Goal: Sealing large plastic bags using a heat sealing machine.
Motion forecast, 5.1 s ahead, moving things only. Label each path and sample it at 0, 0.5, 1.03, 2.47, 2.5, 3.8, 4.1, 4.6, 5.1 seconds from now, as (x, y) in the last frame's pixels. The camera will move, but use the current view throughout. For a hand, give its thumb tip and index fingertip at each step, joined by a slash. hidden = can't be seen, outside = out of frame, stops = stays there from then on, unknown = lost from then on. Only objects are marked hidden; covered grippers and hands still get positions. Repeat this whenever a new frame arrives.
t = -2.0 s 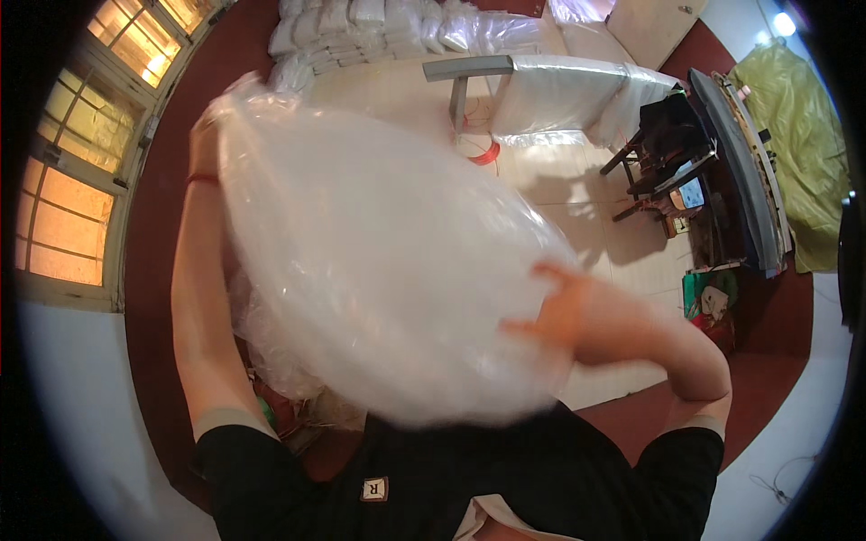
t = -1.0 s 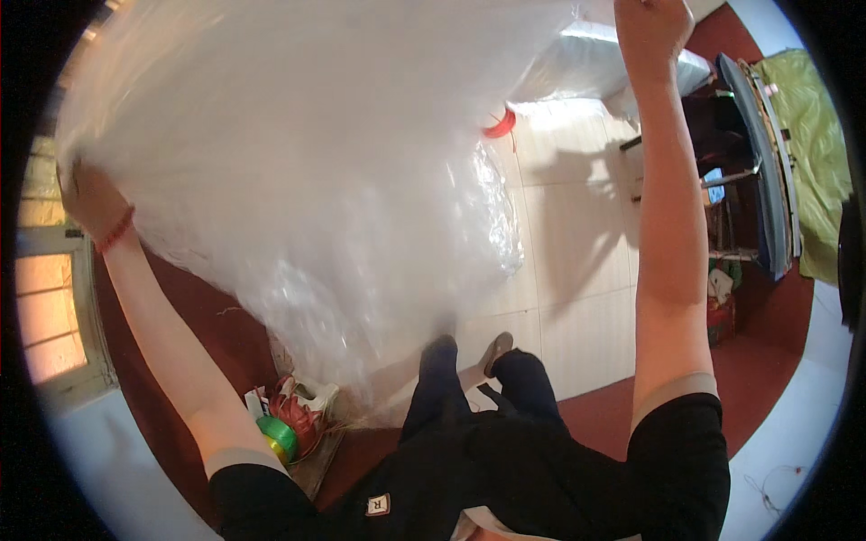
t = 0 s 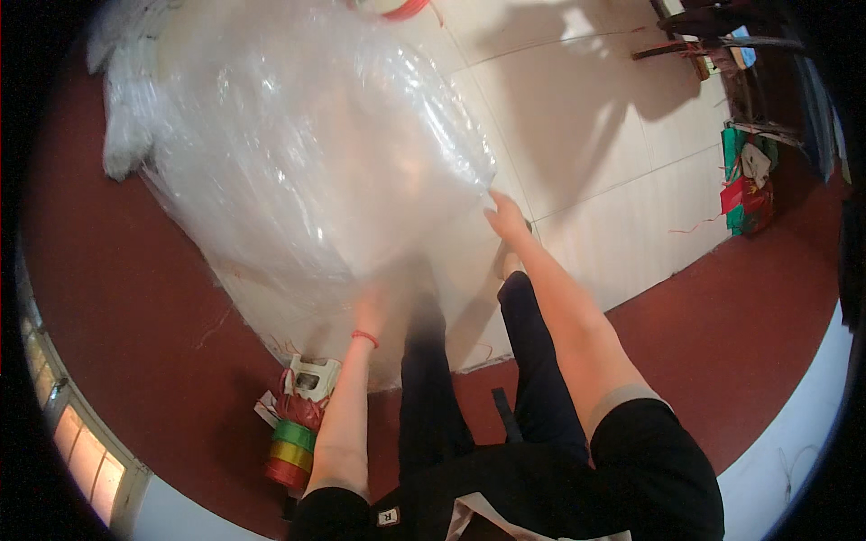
right hand: (488, 210)/(492, 191) (628, 312)/(627, 306) (699, 250)/(695, 240) (818, 145)/(816, 143) (817, 143)/(816, 141) unknown

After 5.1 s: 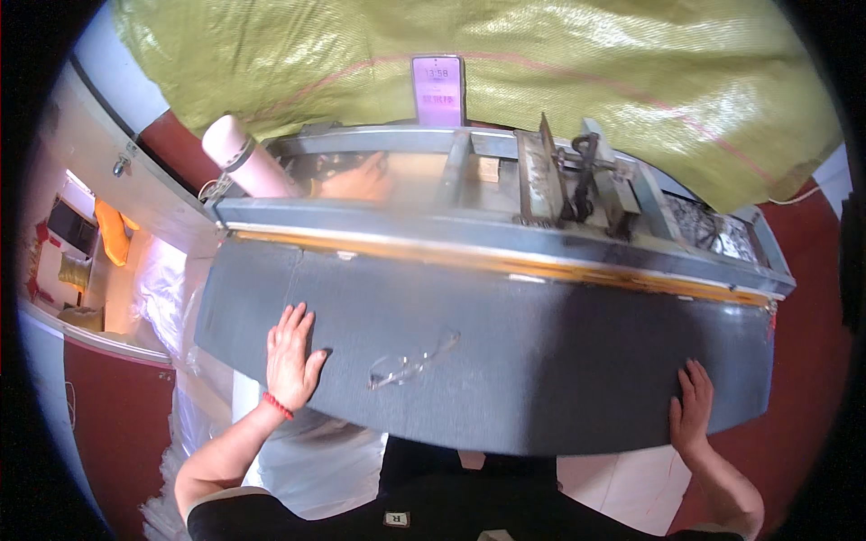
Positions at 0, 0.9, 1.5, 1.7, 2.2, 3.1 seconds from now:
metal-framed eyeglasses: (413, 362) (410, 364) (467, 447) (470, 454) (451, 537) hidden
left hand: (322, 353)/(308, 317) (376, 375)/(374, 368) (419, 450)/(427, 439) (447, 471)/(453, 462) (353, 540)/(350, 538) unknown
right hand: (680, 401)/(686, 373) (470, 390)/(464, 371) (490, 407)/(489, 400) (501, 420)/(504, 411) (531, 516)/(532, 512) unknown

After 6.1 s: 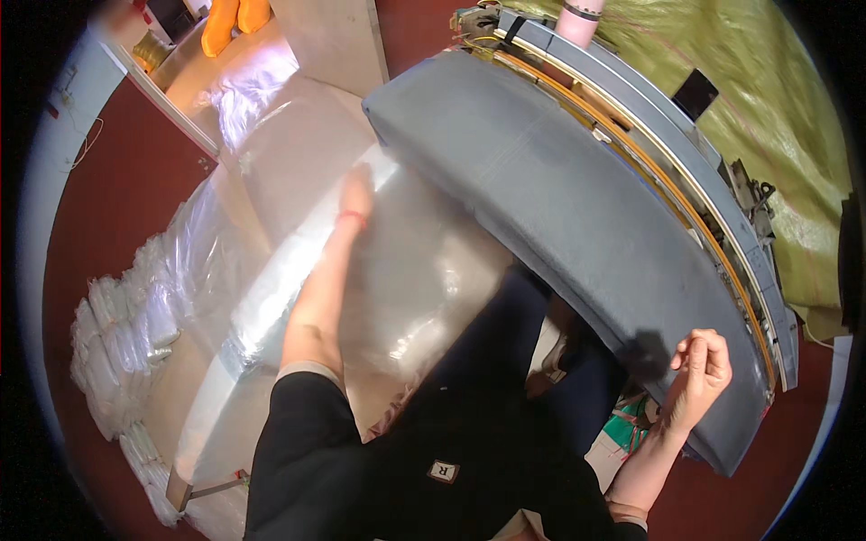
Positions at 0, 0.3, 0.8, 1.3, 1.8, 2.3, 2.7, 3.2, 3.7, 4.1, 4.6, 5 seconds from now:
large clear plastic bag: hidden (355, 267) (363, 301) (421, 311) (506, 303) (540, 313) (552, 297) (596, 318) (587, 314) (544, 278) (564, 244) (568, 240)
left hand: (367, 180)/(367, 168) (346, 203)/(343, 203) (488, 377)/(487, 375) (585, 331)/(592, 291) (642, 123)/(641, 121) (371, 1)/outside (474, 113)/(470, 85) (500, 125)/(496, 96) (419, 83)/(419, 65) (337, 78)/(330, 62) (242, 342)/(226, 337) (210, 385)/(215, 383)
right hand: (698, 338)/(693, 336) (639, 322)/(637, 320) (482, 321)/(487, 277) (601, 338)/(601, 343) (666, 436)/(667, 437) (740, 472)/(738, 467) (736, 432)/(728, 440) (804, 409)/(807, 407) (726, 436)/(737, 440) (727, 400)/(738, 391) (755, 330)/(770, 317) (753, 327)/(770, 313)

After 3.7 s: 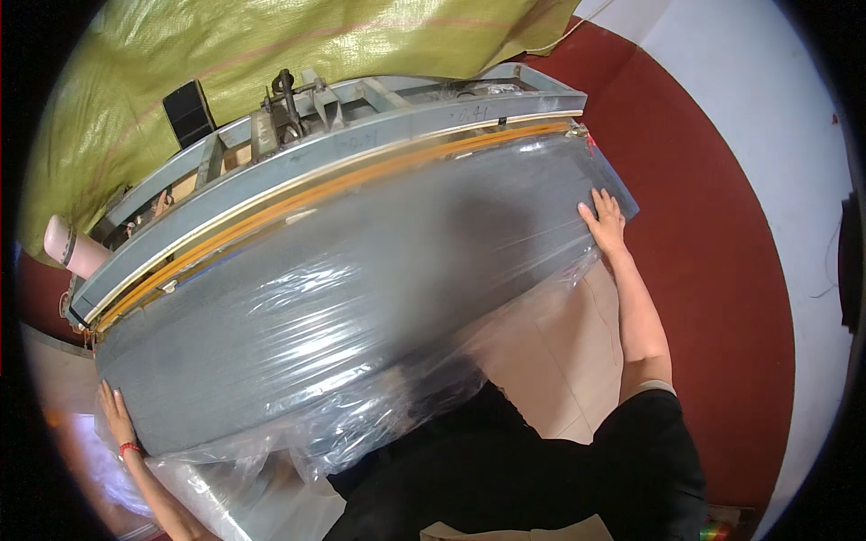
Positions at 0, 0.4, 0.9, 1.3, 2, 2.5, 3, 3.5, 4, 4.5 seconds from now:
large clear plastic bag: (372, 311) (316, 348) (302, 296) (298, 292) (356, 292) (356, 292) (356, 292) (356, 292) hidden hidden
large clear plastic bag: hidden hidden hidden outside outside outside (229, 524) (484, 374) (446, 345) (430, 331)
left hand: (117, 393)/(104, 380) (107, 461)/(96, 456) outside outside (217, 523)/(218, 513) (176, 460)/(180, 460) unknown
right hand: (581, 209)/(596, 190) (534, 202)/(535, 180) (461, 150)/(459, 118) (453, 155)/(450, 122) (256, 499)/(221, 479) (254, 444)/(243, 422) (372, 412)/(356, 405) (709, 228)/(708, 219) (612, 287)/(613, 285) (598, 246)/(600, 250)

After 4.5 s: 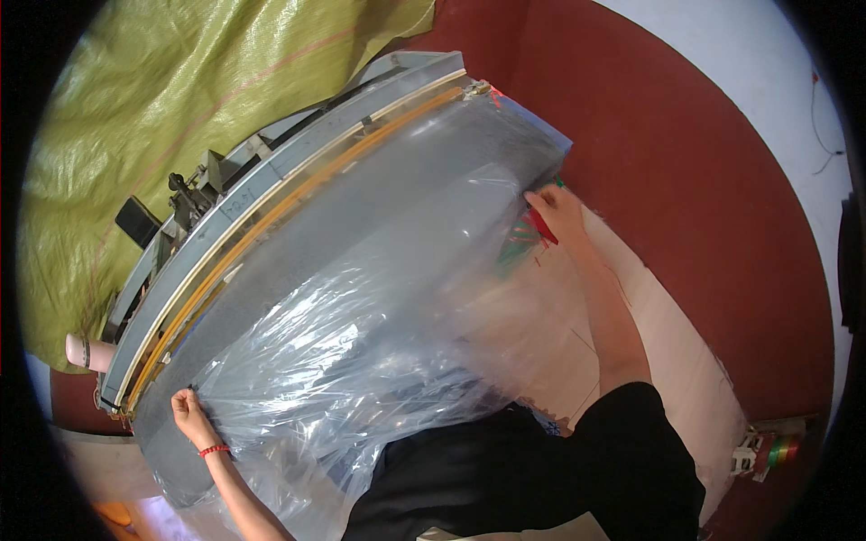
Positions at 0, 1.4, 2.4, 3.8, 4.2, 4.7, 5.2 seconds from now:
large clear plastic bag: (365, 338) (358, 357) (325, 396) (298, 349) (311, 331) (302, 323) (286, 352)
left hand: (189, 390)/(192, 393) (180, 399)/(181, 400) (234, 474)/(234, 469) (147, 405)/(150, 405) (141, 393)/(147, 398) stops
right hand: (531, 200)/(539, 203) (490, 179)/(499, 178) (536, 121)/(543, 120) (528, 94)/(522, 101) (447, 100)/(452, 105) (461, 93)/(460, 95) (461, 98)/(462, 99)

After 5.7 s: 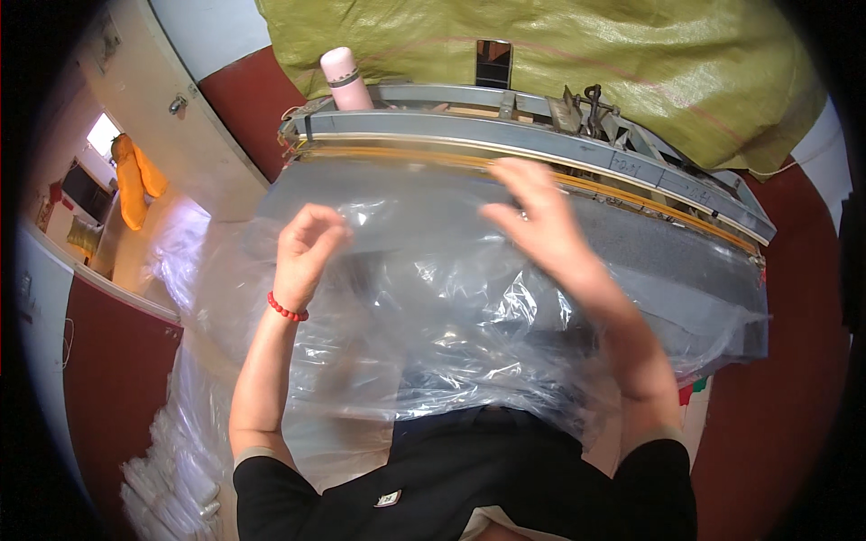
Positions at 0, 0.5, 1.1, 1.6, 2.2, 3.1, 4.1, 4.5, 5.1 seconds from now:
large clear plastic bag: hidden (504, 337) (515, 306) (559, 318) (622, 339) (488, 319) (511, 307) (548, 296) (559, 277)
left hand: (340, 230)/(340, 222) (377, 363)/(379, 363) (212, 183)/(213, 184) (289, 187)/(270, 173) (719, 316)/(717, 306) (379, 290)/(384, 256) (403, 202)/(396, 199) (372, 168)/(376, 173) (344, 151)/(341, 158)
right hand: (503, 206)/(507, 167) (704, 278)/(705, 280) (763, 307)/(763, 310) (751, 299)/(754, 305) (754, 296)/(754, 302) (752, 298)/(754, 304) (775, 318)/(772, 319) (773, 288)/(771, 288) (740, 244)/(740, 249)

